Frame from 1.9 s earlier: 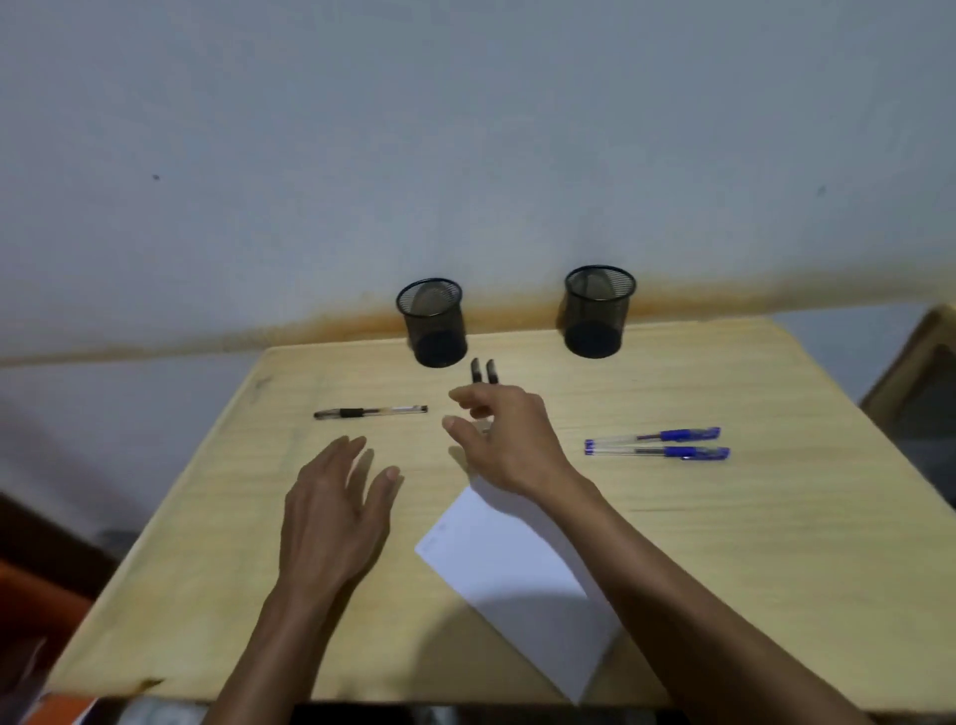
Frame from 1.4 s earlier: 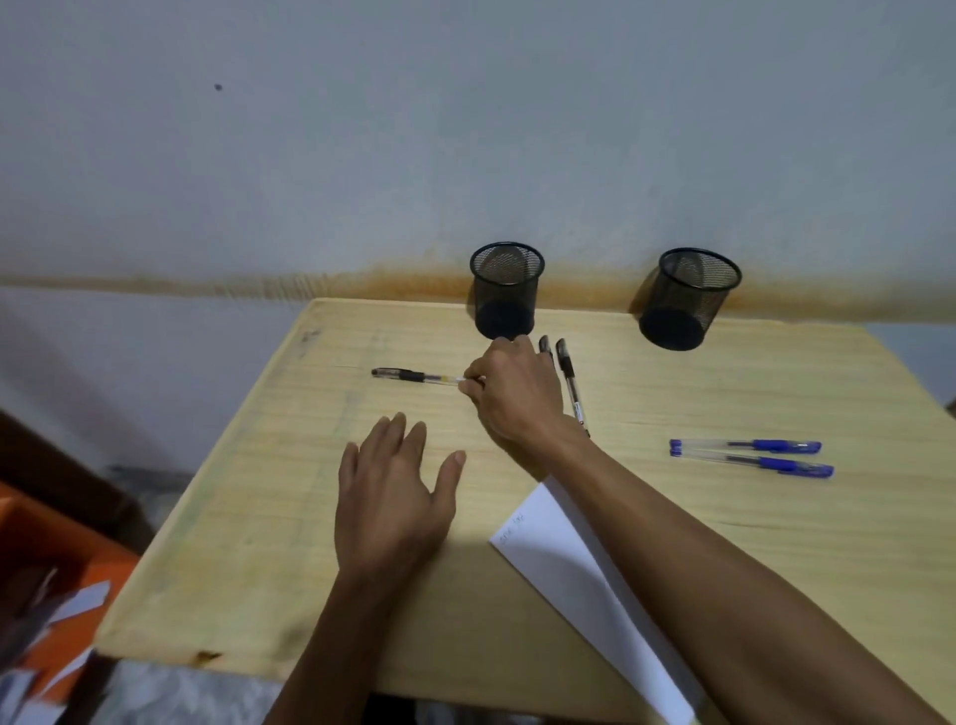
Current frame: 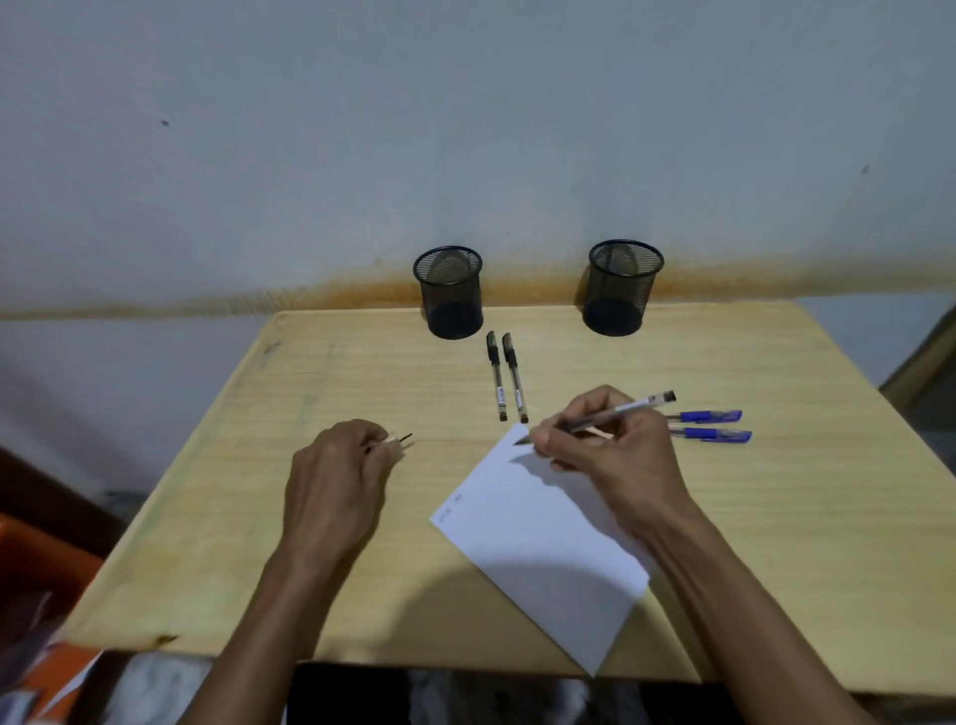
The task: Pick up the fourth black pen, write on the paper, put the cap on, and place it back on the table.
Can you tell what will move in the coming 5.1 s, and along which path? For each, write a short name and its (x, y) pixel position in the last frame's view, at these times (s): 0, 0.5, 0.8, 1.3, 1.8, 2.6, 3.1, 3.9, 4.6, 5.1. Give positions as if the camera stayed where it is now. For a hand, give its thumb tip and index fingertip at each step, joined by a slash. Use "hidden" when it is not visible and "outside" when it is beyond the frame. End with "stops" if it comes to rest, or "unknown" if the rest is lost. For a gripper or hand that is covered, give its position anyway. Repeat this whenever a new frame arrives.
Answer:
black gel pen: (596, 419) (561, 453) (528, 446) (526, 463) (528, 459) (548, 437) (612, 467) (655, 460) (602, 449) (555, 448)
black pen cap: (396, 441) (396, 441) (391, 439) (391, 439) (391, 439) (391, 439) (394, 440) (513, 464) (512, 455) (485, 431)
left hand: (389, 441)/(384, 447) (418, 462)/(398, 426) (455, 524)/(446, 492) (459, 524)/(454, 492) (459, 522)/(452, 492) (459, 519)/(452, 491) (389, 446)/(385, 434) (513, 466)/(516, 455) (526, 455)/(527, 451) (489, 431)/(494, 429)
right hand: (540, 439)/(567, 428) (500, 482)/(504, 469) (480, 482)/(481, 474) (475, 489)/(490, 489) (481, 489)/(498, 487) (490, 468)/(501, 465) (546, 477)/(549, 458) (593, 456)/(585, 452) (557, 441)/(550, 450) (543, 445)/(543, 439)

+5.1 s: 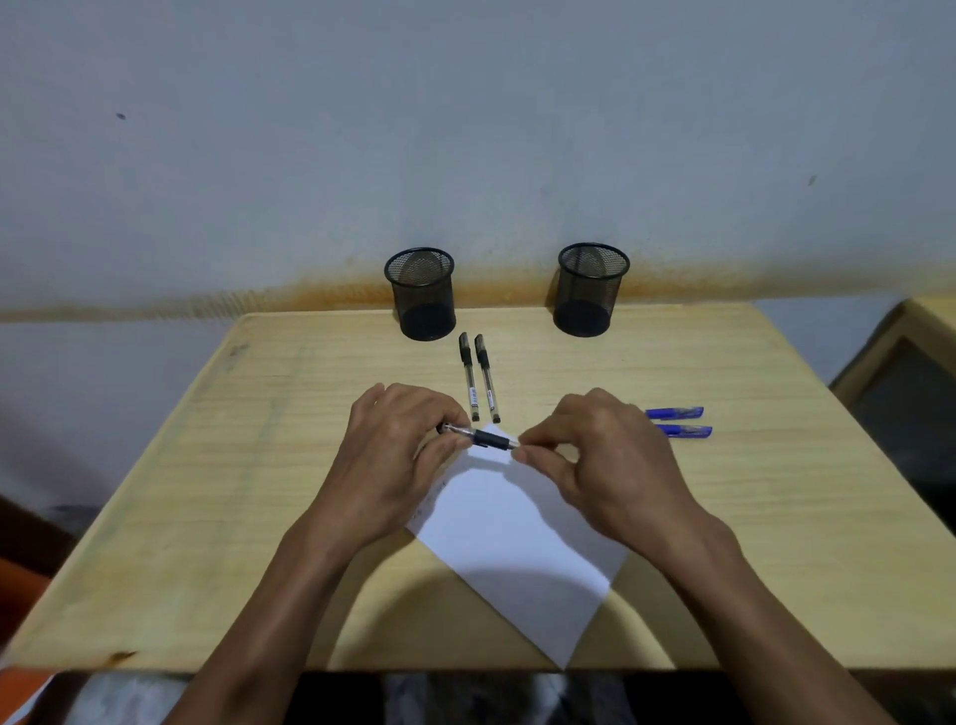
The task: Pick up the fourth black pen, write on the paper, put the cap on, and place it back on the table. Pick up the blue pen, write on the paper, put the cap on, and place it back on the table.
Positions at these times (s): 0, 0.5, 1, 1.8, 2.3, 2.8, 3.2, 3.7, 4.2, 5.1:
black gel pen: (526, 445) (514, 369) (505, 377) stops
black pen cap: (457, 431) (507, 328) (501, 341) stops
blue gel pen: (660, 431) (660, 431) (660, 431) (640, 438) (564, 413) (541, 405) (658, 341) (578, 441) (530, 440) (521, 447)
blue pen cap: (696, 432) (696, 432) (696, 432) (612, 456) (546, 475) (475, 434) (358, 439) (377, 440) (365, 439) (365, 439)
left hand: (461, 430)/(466, 428) (416, 415)/(396, 389) (414, 417)/(394, 390) (418, 420)/(394, 394) (427, 412)/(415, 393) (473, 439)/(475, 428) (358, 441)/(371, 442) (363, 440)/(366, 447) (437, 505)/(432, 471) (440, 512)/(435, 487)
right hand: (514, 443)/(514, 437) (521, 367)/(523, 386) (513, 360)/(521, 383) (634, 426)/(635, 429) (564, 407)/(564, 408) (514, 400)/(506, 407) (629, 328)/(622, 338) (520, 454)/(538, 452) (473, 469)/(476, 456) (464, 477)/(481, 472)

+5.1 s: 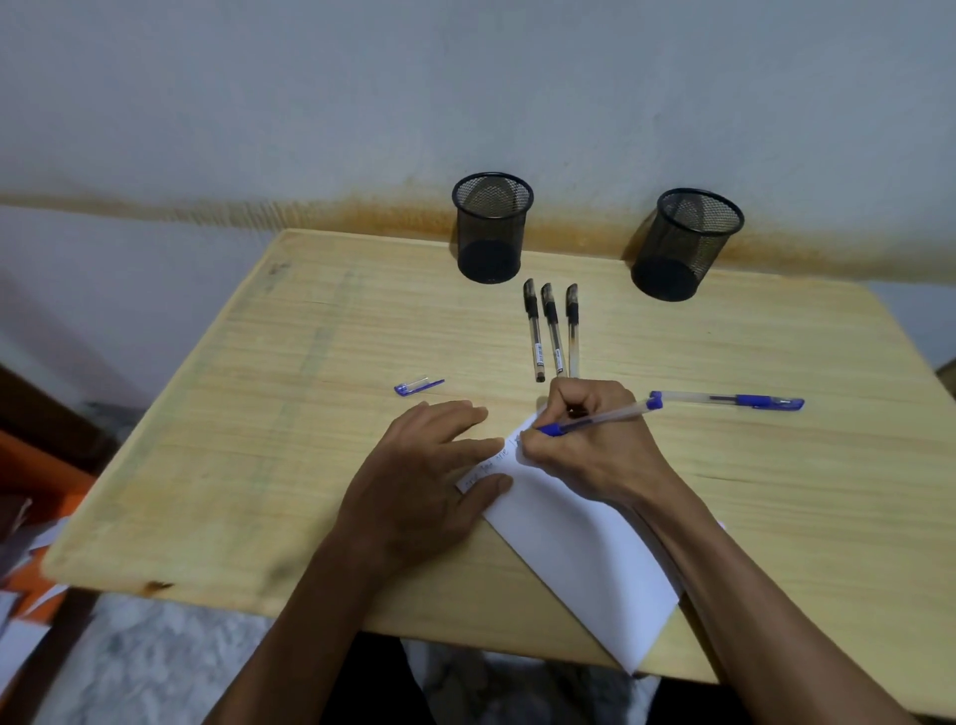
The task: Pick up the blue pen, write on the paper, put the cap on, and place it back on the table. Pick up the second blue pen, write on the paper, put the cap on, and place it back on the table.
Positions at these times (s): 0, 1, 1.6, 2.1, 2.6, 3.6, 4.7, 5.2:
blue gel pen: (593, 419) (604, 419) (716, 457) (731, 484) (774, 441) (677, 442) (627, 343) (630, 348)
blue pen cap: (418, 386) (418, 386) (427, 389) (434, 392) (570, 415) (559, 436) (622, 307) (626, 311)
blue pen cap: (787, 404) (787, 404) (787, 404) (787, 404) (787, 404) (787, 404) (787, 404) (734, 427)
left hand: (500, 479)/(492, 450) (503, 477)/(493, 446) (450, 422)/(450, 402) (428, 403)/(429, 410) (569, 423)/(583, 407) (566, 439)/(583, 431) (487, 395)/(463, 399) (485, 407)/(464, 378)
right hand: (529, 445)/(553, 443) (531, 443)/(552, 441) (612, 444)/(633, 444) (645, 471)/(660, 453) (687, 430)/(691, 428) (746, 444)/(741, 414) (627, 336)/(644, 348) (712, 383)/(713, 373)

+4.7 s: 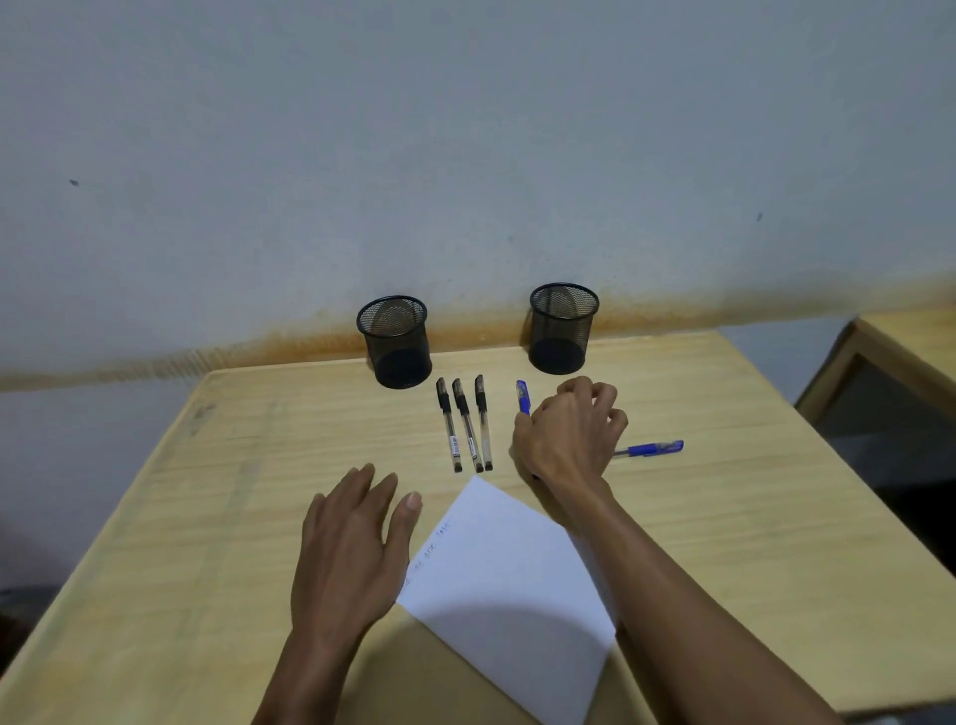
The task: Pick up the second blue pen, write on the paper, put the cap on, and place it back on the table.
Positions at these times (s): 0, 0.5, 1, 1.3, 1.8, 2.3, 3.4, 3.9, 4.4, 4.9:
blue gel pen: (618, 451) (621, 454) (612, 439) (536, 474) (531, 466) (666, 377) (516, 477) (519, 492) (526, 486) (525, 486)
blue pen cap: (669, 447) (624, 478) (567, 519) (524, 549) (465, 512) (331, 524) (328, 515) stops
left hand: (403, 496)/(390, 503) (406, 507)/(388, 483) (408, 506)/(389, 480) (399, 485)/(395, 469) (466, 520)/(470, 504) (329, 530)/(338, 527) (440, 557)/(438, 529) stops
right hand: (526, 414)/(544, 421) (600, 442)/(602, 433) (598, 434)/(601, 436) (532, 452)/(532, 456) (496, 479)/(492, 479) (636, 375)/(622, 382) (464, 509)/(470, 502) (468, 526)/(483, 517) (468, 516)/(484, 511) (469, 518)/(487, 515)

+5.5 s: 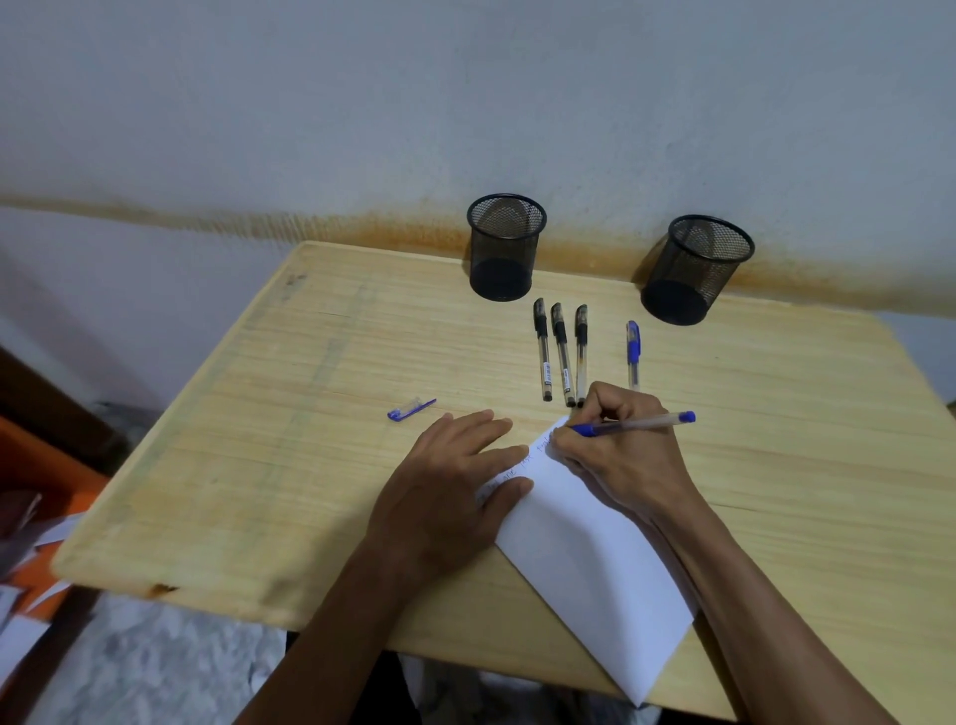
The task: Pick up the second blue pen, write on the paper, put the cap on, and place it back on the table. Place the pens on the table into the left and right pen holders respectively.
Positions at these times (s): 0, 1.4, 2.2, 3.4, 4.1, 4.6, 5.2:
black gel pen: (581, 353) (581, 353) (581, 353) (581, 353) (581, 353) (581, 353) (550, 352)
blue gel pen: (633, 369) (633, 369) (633, 369) (633, 369) (633, 369) (633, 369) (645, 351)
blue gel pen: (627, 425) (745, 485) (770, 440) (737, 431) (674, 375) (658, 370) (655, 347)
blue pen cap: (411, 410) (441, 417) (584, 437) (636, 412) (673, 335) (657, 334) hidden
left hand: (520, 478)/(517, 452) (438, 421)/(437, 425) (586, 437)/(583, 429) (654, 417)/(641, 403) (590, 364)/(566, 329) (582, 345)/(529, 330) (570, 351)/(557, 331)
right hand: (560, 444)/(583, 442) (663, 477)/(677, 458) (695, 435)/(675, 417) (728, 433)/(737, 425) (684, 362)/(681, 381) (628, 347)/(665, 357) (649, 374)/(666, 358)

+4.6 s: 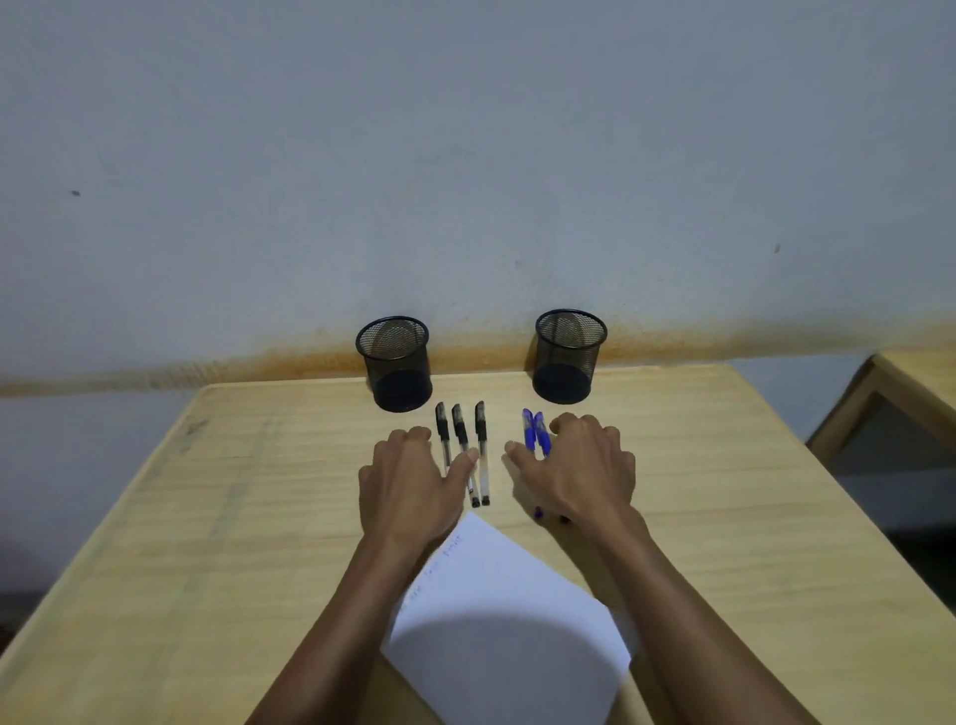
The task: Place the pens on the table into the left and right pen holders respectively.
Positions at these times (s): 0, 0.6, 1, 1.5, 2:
black gel pen: (482, 451) (453, 454) (384, 308) (375, 325) (380, 348)
blue gel pen: (532, 451) (536, 437) (605, 298) (596, 323) (585, 341)
blue gel pen: (548, 454) (542, 433) (610, 298) (600, 323) (589, 344)
pair of black gel pens: (456, 451) (441, 445) (376, 305) (369, 324) (374, 347)
left hand: (472, 447)/(428, 438) (470, 450)/(457, 432) (392, 273)/(411, 298) (383, 296)/(379, 291) (396, 315)/(376, 308)
right hand: (514, 440)/(553, 440) (541, 460)/(552, 442) (588, 272)/(570, 318) (588, 293)/(583, 290) (559, 316)/(586, 293)

